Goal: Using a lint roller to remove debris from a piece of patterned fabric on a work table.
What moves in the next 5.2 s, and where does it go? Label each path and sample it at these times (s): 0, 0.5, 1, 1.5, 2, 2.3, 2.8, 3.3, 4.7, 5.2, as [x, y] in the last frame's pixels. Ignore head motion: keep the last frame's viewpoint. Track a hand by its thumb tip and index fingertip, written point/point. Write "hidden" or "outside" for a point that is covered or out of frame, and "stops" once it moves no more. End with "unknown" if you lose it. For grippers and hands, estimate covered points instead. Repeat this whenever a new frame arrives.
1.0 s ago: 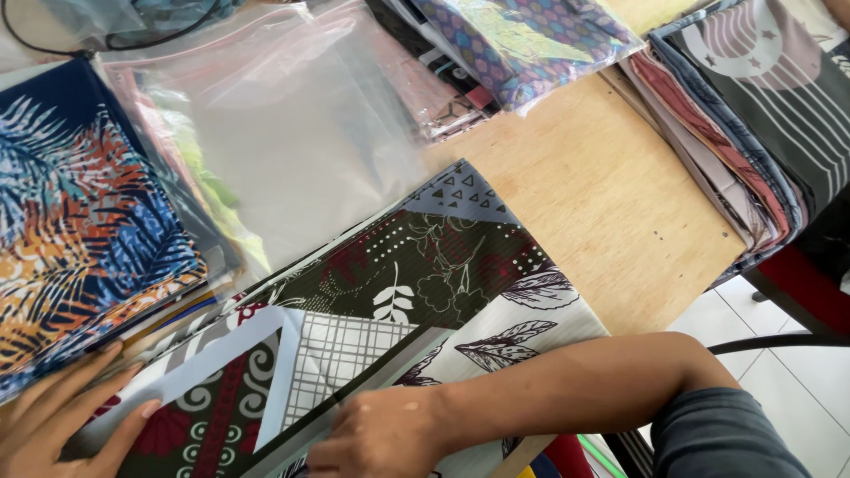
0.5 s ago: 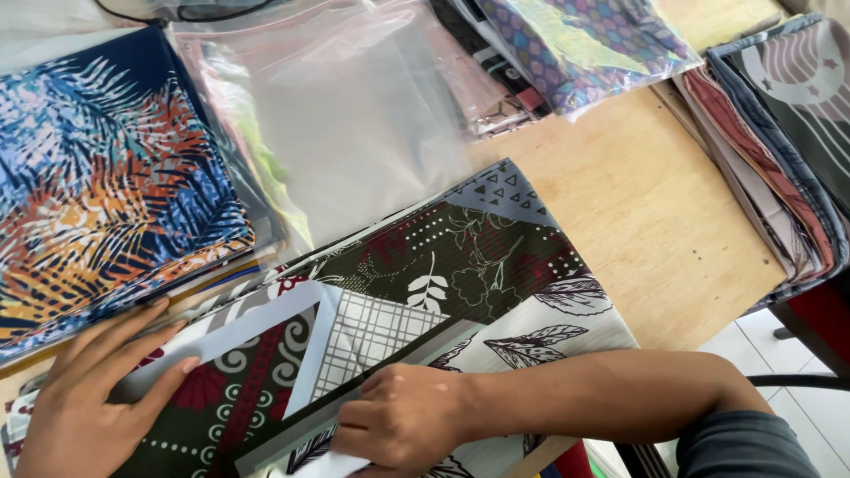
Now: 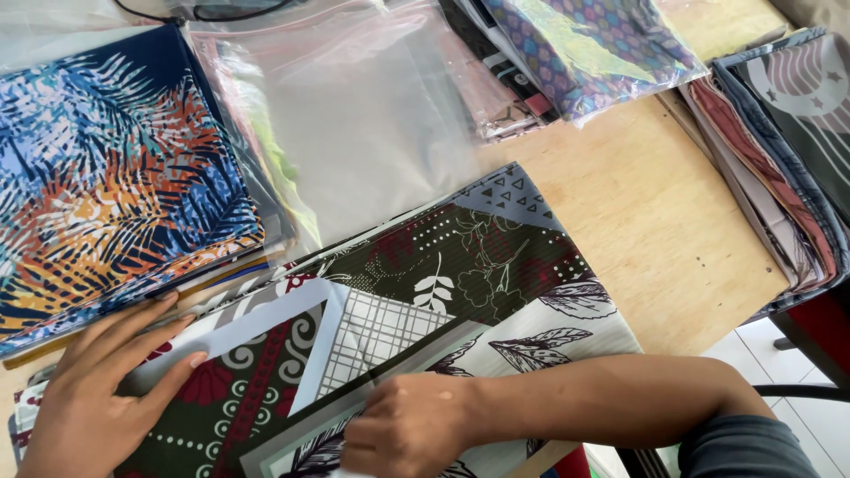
lint roller with white handle: [349, 474] [344, 477] outside outside hidden hidden hidden outside outside outside
right hand: [346, 461]/[379, 454] [380, 473]/[380, 474] outside/[387, 473] outside/[374, 459] outside outside outside outside/[377, 454] outside/[359, 462] outside/[363, 461]

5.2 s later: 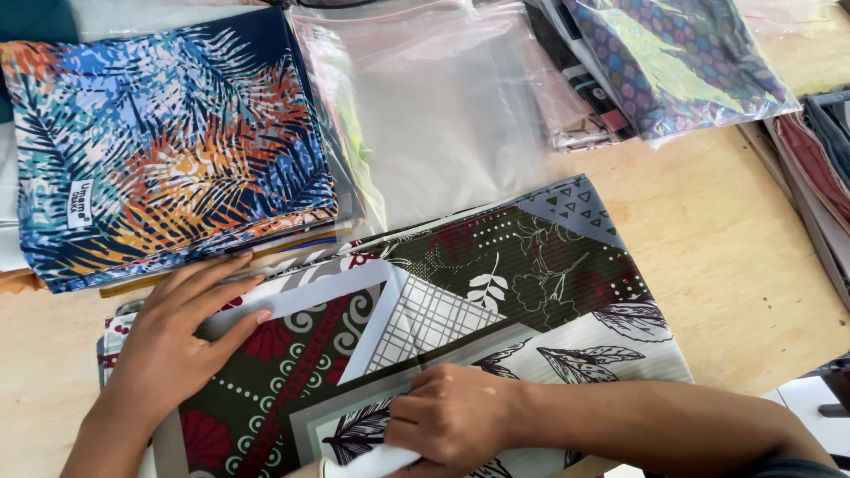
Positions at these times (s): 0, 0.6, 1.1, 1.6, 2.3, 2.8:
lint roller with white handle: [343, 469] [347, 473] [324, 468] outside outside [317, 470]
right hand: [391, 475]/[410, 436] outside/[409, 439] [376, 473]/[404, 429] outside/[412, 449] outside/[414, 451] [374, 470]/[408, 425]

